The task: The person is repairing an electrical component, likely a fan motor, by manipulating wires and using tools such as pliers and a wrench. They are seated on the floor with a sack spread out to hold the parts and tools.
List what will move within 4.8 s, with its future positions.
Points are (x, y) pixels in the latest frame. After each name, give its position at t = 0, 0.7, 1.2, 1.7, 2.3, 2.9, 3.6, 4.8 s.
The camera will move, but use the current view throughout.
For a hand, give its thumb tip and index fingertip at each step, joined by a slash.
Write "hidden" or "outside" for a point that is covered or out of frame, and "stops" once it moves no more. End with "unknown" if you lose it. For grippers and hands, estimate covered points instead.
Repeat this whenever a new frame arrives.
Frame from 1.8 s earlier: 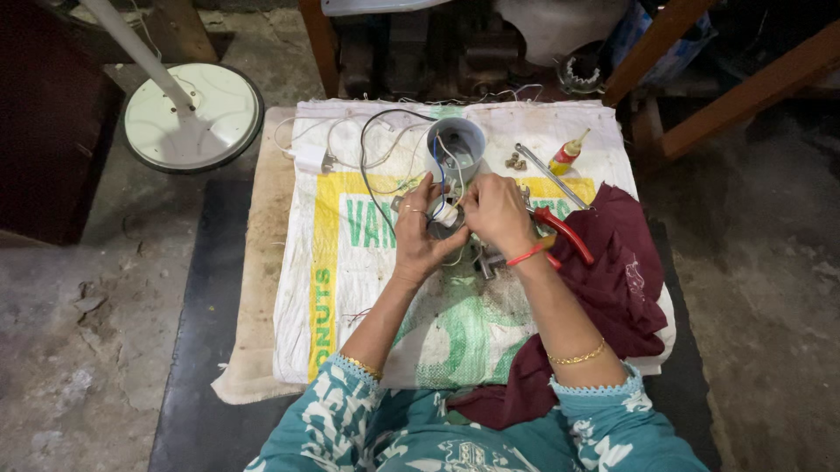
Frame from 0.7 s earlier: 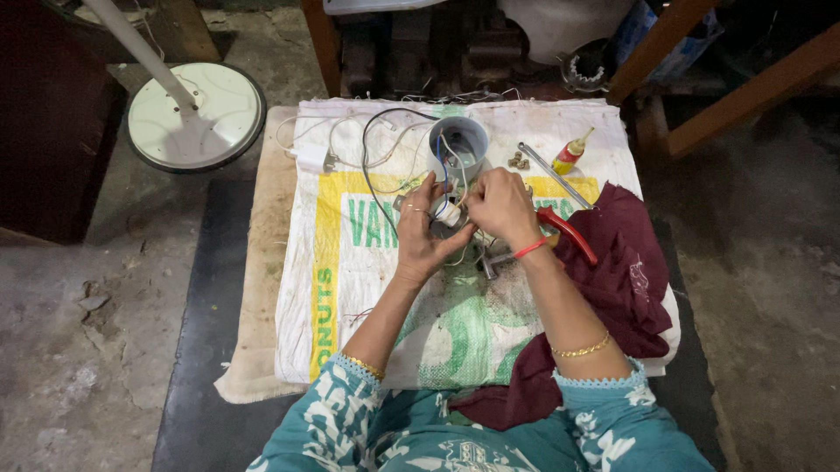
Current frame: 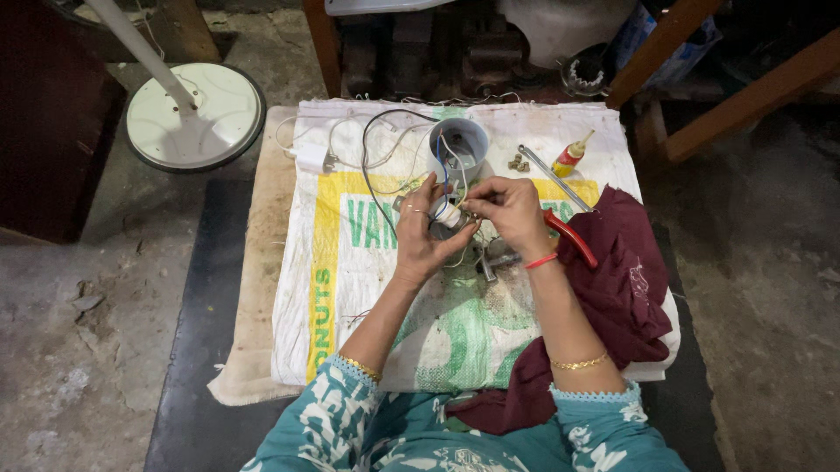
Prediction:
left hand: (473, 227)/(429, 174) (474, 224)/(431, 169) (472, 231)/(435, 177) (473, 224)/(438, 168) (470, 232)/(431, 164) (469, 231)/(440, 162) stops

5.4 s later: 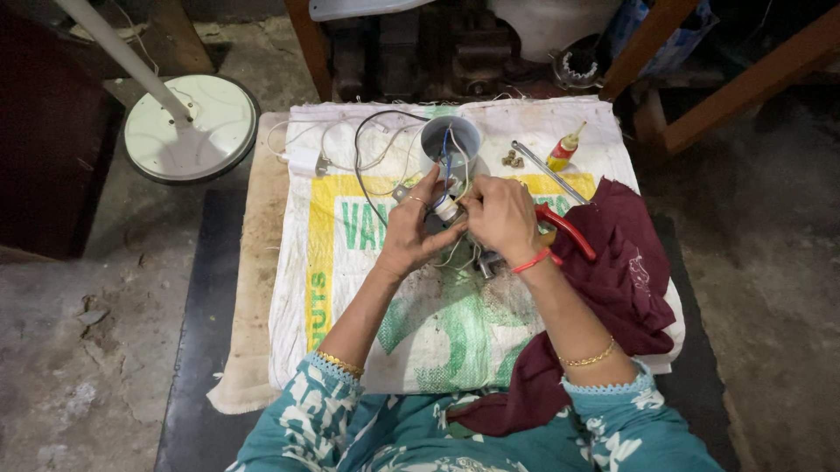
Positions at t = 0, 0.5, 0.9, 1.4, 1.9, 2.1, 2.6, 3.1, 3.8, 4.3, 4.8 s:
long silver wrench: (550, 173) (550, 173) (550, 173) (545, 173) (544, 184) (526, 199) (528, 183) (522, 243) (536, 206) (526, 186) (525, 166)
right hand: (465, 196)/(478, 198) (467, 203)/(478, 203) (505, 175)/(495, 207) (537, 172)/(549, 168) (535, 189)/(527, 178) (516, 203)/(512, 197) (514, 192)/(510, 185) (502, 231)/(498, 234) (521, 206)/(523, 207) (507, 196)/(510, 193) (503, 186)/(507, 179)

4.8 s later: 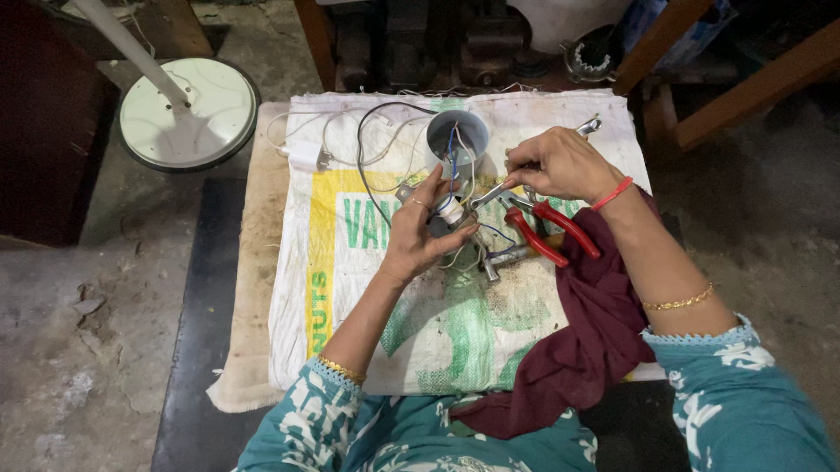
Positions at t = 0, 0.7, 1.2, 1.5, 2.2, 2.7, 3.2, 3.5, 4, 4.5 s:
long silver wrench: (534, 164) (500, 258) (551, 216) (535, 192) (518, 247) (497, 258) (537, 232) (533, 194) (529, 171) (531, 211)
right hand: (510, 183)/(514, 176) (492, 238)/(489, 257) (529, 212)/(525, 204) (510, 197)/(511, 192) (502, 224)/(511, 237) (493, 233)/(494, 243) (520, 218)/(523, 227) (512, 198)/(508, 194) (505, 186)/(506, 183) (507, 205)/(514, 212)

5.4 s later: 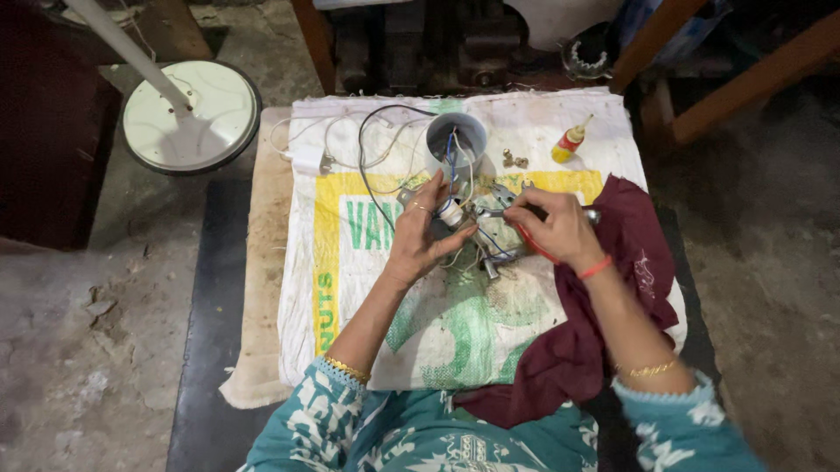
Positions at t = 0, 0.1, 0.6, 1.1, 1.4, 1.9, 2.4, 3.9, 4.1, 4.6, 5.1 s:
fan motor with white capacitor and wires: (450, 214) (450, 214) (451, 217) (451, 219) (451, 219) (452, 214) (434, 221) (451, 217) stops
long silver wrench: (535, 214) (532, 203) (530, 172) (516, 151) (526, 185) (507, 254) (524, 212) (526, 219) (513, 244) (534, 236) (526, 178)
left hand: (471, 231)/(437, 168) (471, 233)/(437, 169) (473, 237)/(437, 171) (473, 237)/(438, 173) (473, 237)/(440, 175) (472, 229)/(439, 168) (459, 240)/(413, 177) (472, 228)/(439, 172) (473, 225)/(442, 166) (474, 219)/(440, 163) (475, 223)/(445, 167)
right hand: (511, 214)/(515, 214) (506, 209)/(509, 208) (502, 195)/(507, 192) (497, 191)/(492, 184) (509, 201)/(505, 199) (490, 216)/(498, 234) (489, 214)/(495, 213) (496, 215)/(503, 220) (488, 214)/(493, 227) (514, 198)/(511, 225) (493, 198)/(496, 191)

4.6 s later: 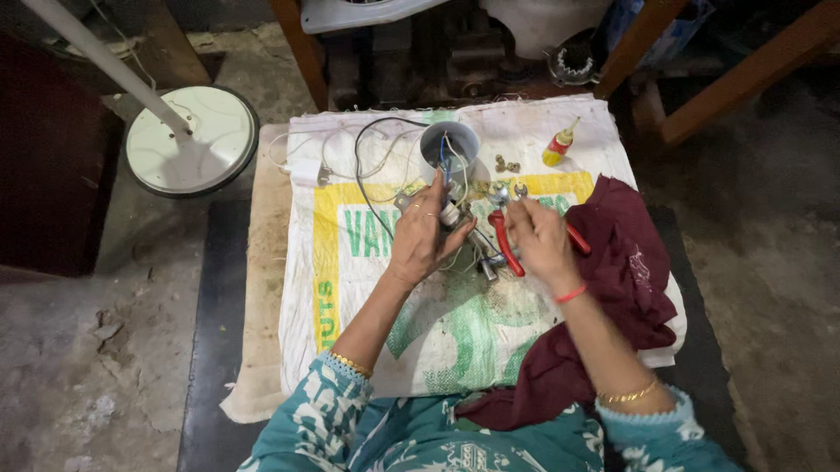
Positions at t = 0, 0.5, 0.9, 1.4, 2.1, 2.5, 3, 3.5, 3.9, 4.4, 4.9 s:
fan motor with white capacitor and wires: (450, 215) (451, 218) (451, 219) (452, 220) (447, 214) (457, 208) (461, 201) stops
long silver wrench: (532, 236) (520, 179) (518, 168) (527, 211) (594, 193) (560, 186) stops
left hand: (472, 224)/(434, 169) (473, 227)/(440, 174) (474, 230)/(435, 173) (475, 233)/(434, 175) (474, 226)/(419, 158) (482, 218)/(447, 144) (495, 205)/(464, 141) stops
right hand: (510, 201)/(510, 229) (490, 202)/(492, 195) (503, 202)/(492, 197) (495, 218)/(499, 215) (547, 172)/(554, 179) (487, 178)/(491, 172) (505, 154)/(509, 155) (463, 222)/(468, 219) (467, 227)/(468, 222) (471, 225)/(475, 224) (462, 227)/(469, 228)

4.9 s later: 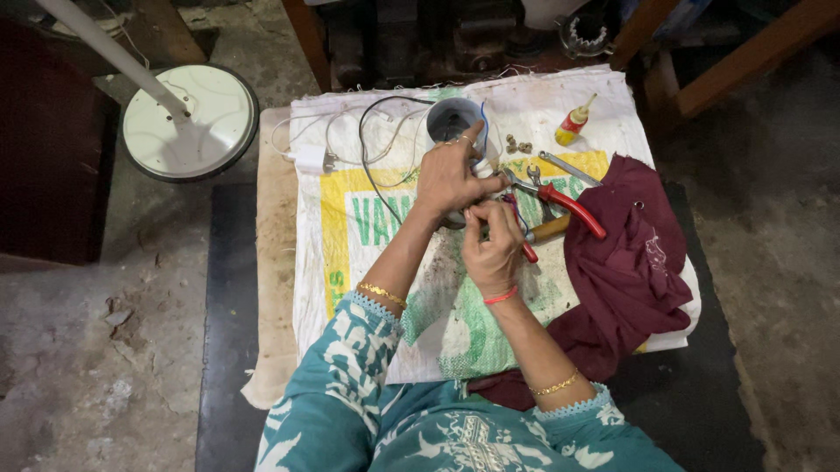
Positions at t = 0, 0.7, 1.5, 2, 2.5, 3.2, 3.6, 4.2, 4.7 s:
right hand: (471, 213)/(478, 213) (467, 212)/(474, 206) (468, 212)/(473, 210) (464, 216)/(476, 217) (465, 216)/(474, 215) (462, 214)/(471, 215) (466, 211)/(474, 214) (460, 231)/(471, 225) (457, 231)/(472, 222)

